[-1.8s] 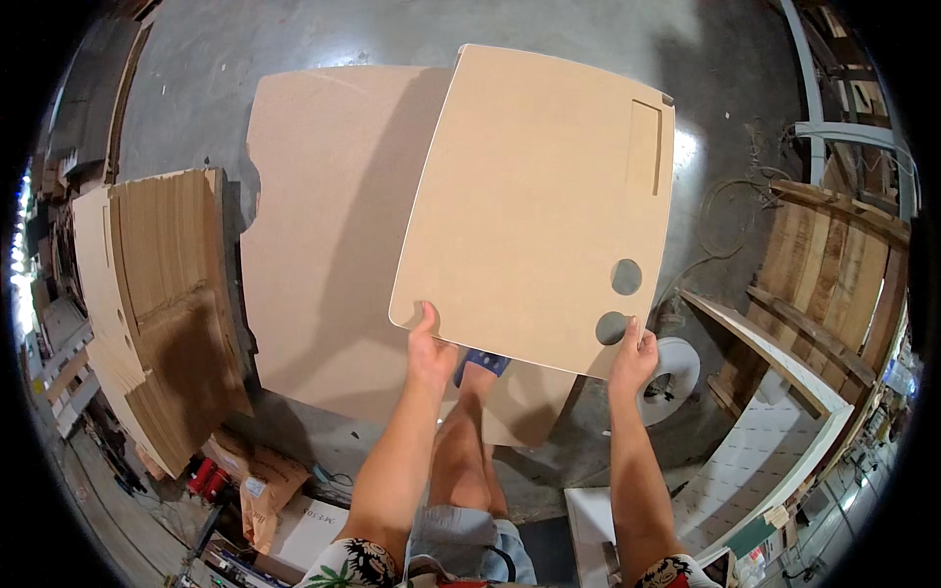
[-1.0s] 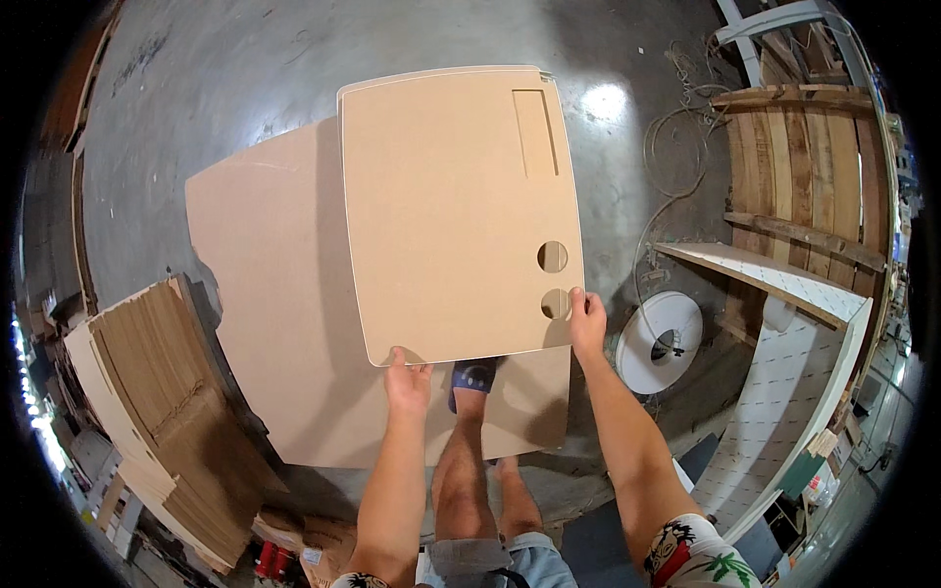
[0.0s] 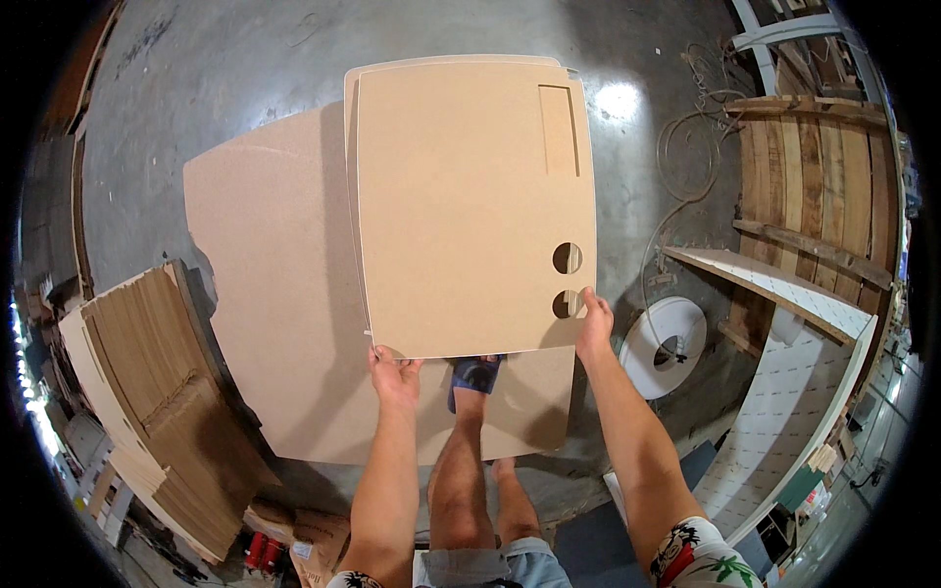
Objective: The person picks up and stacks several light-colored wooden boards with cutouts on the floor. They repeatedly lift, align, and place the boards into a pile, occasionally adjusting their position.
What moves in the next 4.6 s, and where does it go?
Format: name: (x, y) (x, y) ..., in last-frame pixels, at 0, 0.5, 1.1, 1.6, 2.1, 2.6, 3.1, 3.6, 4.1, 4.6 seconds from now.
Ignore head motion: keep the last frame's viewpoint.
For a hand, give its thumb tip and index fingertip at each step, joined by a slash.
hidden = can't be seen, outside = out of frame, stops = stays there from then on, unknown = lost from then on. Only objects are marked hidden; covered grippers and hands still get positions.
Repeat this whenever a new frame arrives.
light wooden board with two holes and a rectangular recess: (476, 207) (477, 203) (477, 196) (483, 207) (486, 204) (491, 200) (472, 215) (473, 215) (434, 283) (506, 266)
left hand: (379, 345)/(380, 337) (383, 340)/(392, 331) (381, 335)/(396, 325) (374, 349)/(397, 336) (394, 377)/(412, 363) (393, 361)/(402, 352) (392, 330)/(395, 332) (385, 340)/(391, 340) (369, 433)/(375, 429) (424, 411)/(433, 402)
right hand: (589, 287)/(585, 295) (588, 281)/(584, 290) (583, 285)/(580, 284) (583, 289)/(580, 281) (579, 302)/(578, 302) (595, 288)/(591, 288) (602, 242)/(590, 243) (611, 250)/(585, 247) (575, 335)/(559, 328) (650, 315)/(625, 311)

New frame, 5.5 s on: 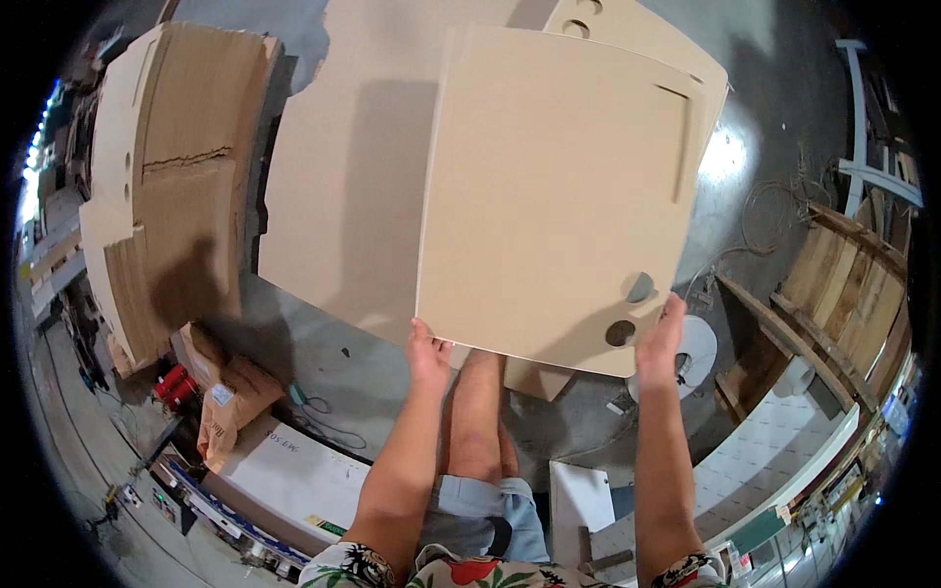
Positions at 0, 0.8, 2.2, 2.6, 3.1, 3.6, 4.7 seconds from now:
light wooden board with two holes and a rectangular recess: (556, 201) (386, 252) (333, 260) (348, 243) (349, 214) stops
light wooden board with two holes and a rectangular recess: (647, 32) (647, 32) (647, 32) (647, 32) (647, 32) (606, 117) (601, 116)
left hand: (416, 319)/(431, 314) (432, 347)/(449, 341) (364, 341)/(339, 310) (385, 335)/(351, 302) (415, 288)/(358, 250) (480, 142)/(476, 139) (485, 139)/(482, 138)
right hand: (673, 297)/(656, 283) (394, 399)/(421, 355) (428, 345)/(426, 318) (535, 295)/(533, 281) (629, 275)/(626, 265) (659, 220)/(675, 210) (665, 211)/(669, 210)

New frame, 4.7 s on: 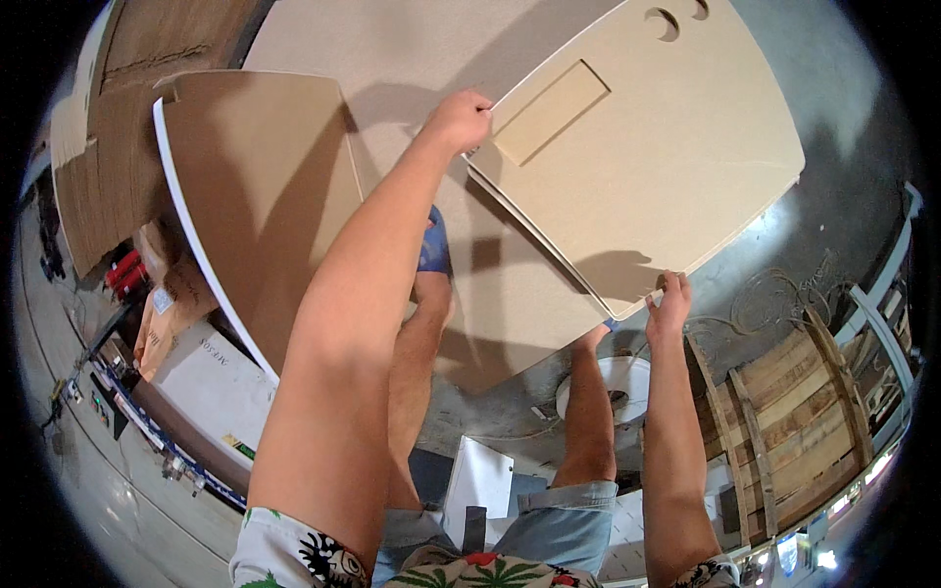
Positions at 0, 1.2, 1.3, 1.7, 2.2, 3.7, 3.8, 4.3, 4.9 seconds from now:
light wooden board with two holes and a rectangular recess: (647, 144) (645, 140) (650, 141) (650, 152) (601, 134) (552, 109) (553, 110) (590, 130) (575, 130)
light wooden board with two holes and a rectangular recess: hidden hidden hidden hidden (752, 180) (692, 136) (693, 136) (697, 140) (699, 145)
left hand: (489, 113)/(488, 109) (476, 114)/(478, 107) (488, 110)/(486, 95) (528, 102)/(502, 87) (411, 168)/(402, 171) (329, 295)/(324, 264) (340, 296)/(327, 257) (394, 305)/(371, 259) (373, 297)/(356, 255)
right hand: (667, 273)/(671, 269) (655, 265)/(664, 259) (663, 259)/(673, 255) (692, 260)/(678, 250) (669, 266)/(657, 259) (659, 251)/(693, 242) (663, 249)/(691, 245) (672, 254)/(686, 253) (671, 260)/(687, 257)

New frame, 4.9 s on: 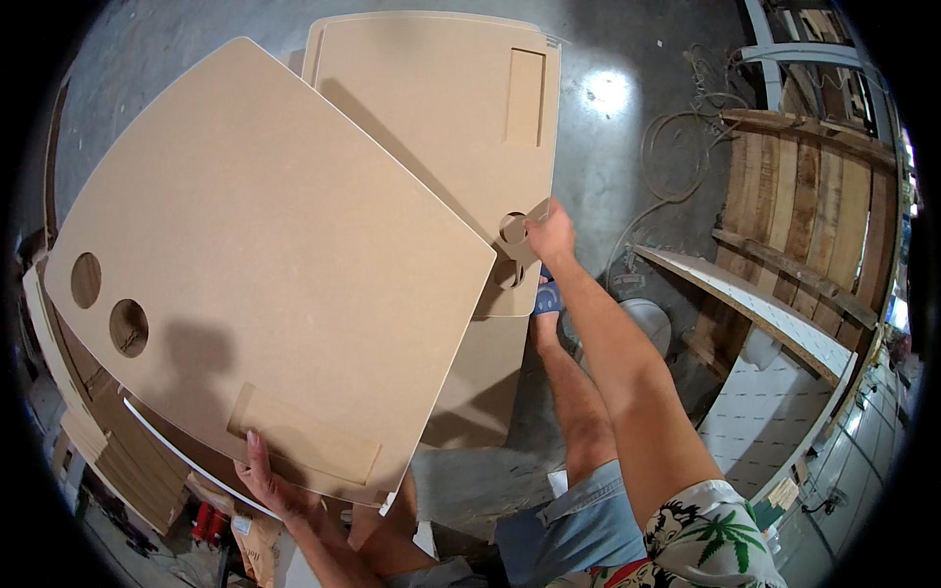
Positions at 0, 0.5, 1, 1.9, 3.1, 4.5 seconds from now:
light wooden board with two holes and a rectangular recess: (268, 272) (260, 281) (270, 286) (298, 283) (348, 274) (422, 178)
light wooden board with two holes and a rectangular recess: (444, 126) (441, 129) (445, 128) (459, 99) (459, 99) hidden
left hand: (254, 437)/(246, 420) (258, 438)/(251, 417) (263, 438)/(259, 421) (287, 434)/(284, 411) (318, 424)/(315, 405) (353, 319)/(352, 315)
right hand: (528, 223)/(542, 205) (530, 221)/(543, 204) (527, 218)/(542, 201) (502, 198)/(503, 213) (513, 214)/(520, 216) (573, 171)/(562, 182)

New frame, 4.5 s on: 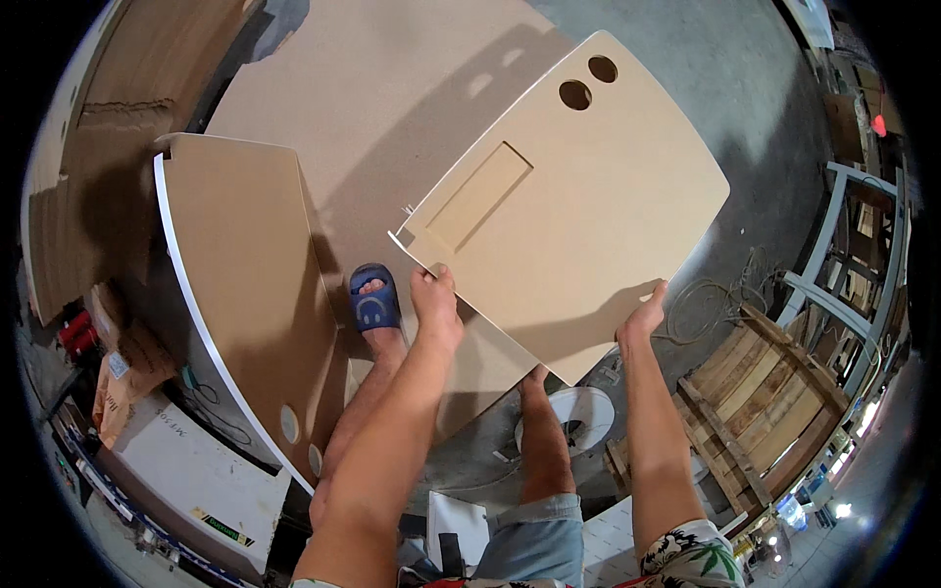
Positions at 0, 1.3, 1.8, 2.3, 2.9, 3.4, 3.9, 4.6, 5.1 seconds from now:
light wooden board with two holes and a rectangular recess: (570, 206) (568, 194) (569, 195) (565, 191) (565, 185) (575, 186) (573, 188) (574, 190) (569, 205)
left hand: (444, 266)/(440, 261) (467, 251)/(462, 239) (470, 249)/(451, 243) (467, 248)/(437, 244) (453, 271)/(429, 256) (428, 199)/(416, 178) (423, 193)/(418, 189) (418, 193)/(416, 183) (423, 192)/(424, 179)
right hand: (665, 283)/(646, 282) (645, 269)/(635, 270) (630, 281)/(629, 277) (631, 276)/(629, 273) (616, 282)/(630, 271) (573, 312)/(599, 308) (575, 310)/(587, 303) (588, 310)/(589, 306) (594, 307)/(594, 307)

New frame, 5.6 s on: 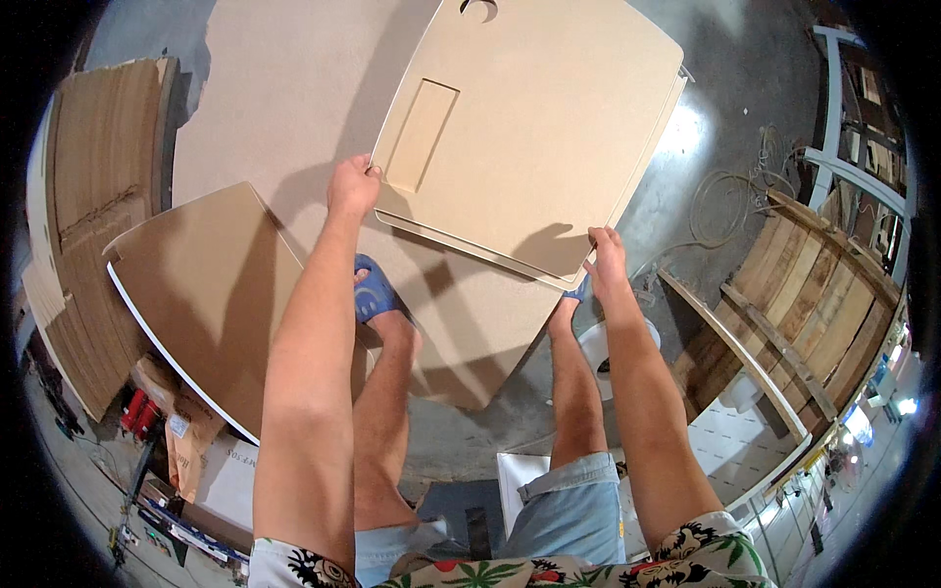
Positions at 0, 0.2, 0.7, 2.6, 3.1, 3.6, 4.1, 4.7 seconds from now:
light wooden board with two holes and a rectangular recess: (210, 294) (210, 294) (210, 294) (550, 206) (581, 157) (561, 130) (524, 124) (514, 121)
light wooden board with two holes and a rectangular recess: (532, 121) (475, 22) stops
left hand: (372, 169)/(367, 158) (377, 171)/(361, 153) (271, 406)/(221, 405) (376, 336)/(397, 305) (427, 262)/(438, 245) (420, 227)/(436, 215) (398, 230)/(408, 226) (408, 240)/(403, 229)
right hand: (592, 230)/(598, 225) (588, 232)/(608, 226) (437, 338)/(443, 312) (678, 310)/(659, 321) (680, 252)/(665, 257) (657, 209)/(642, 220) (610, 212)/(603, 216) (599, 218)/(599, 211)

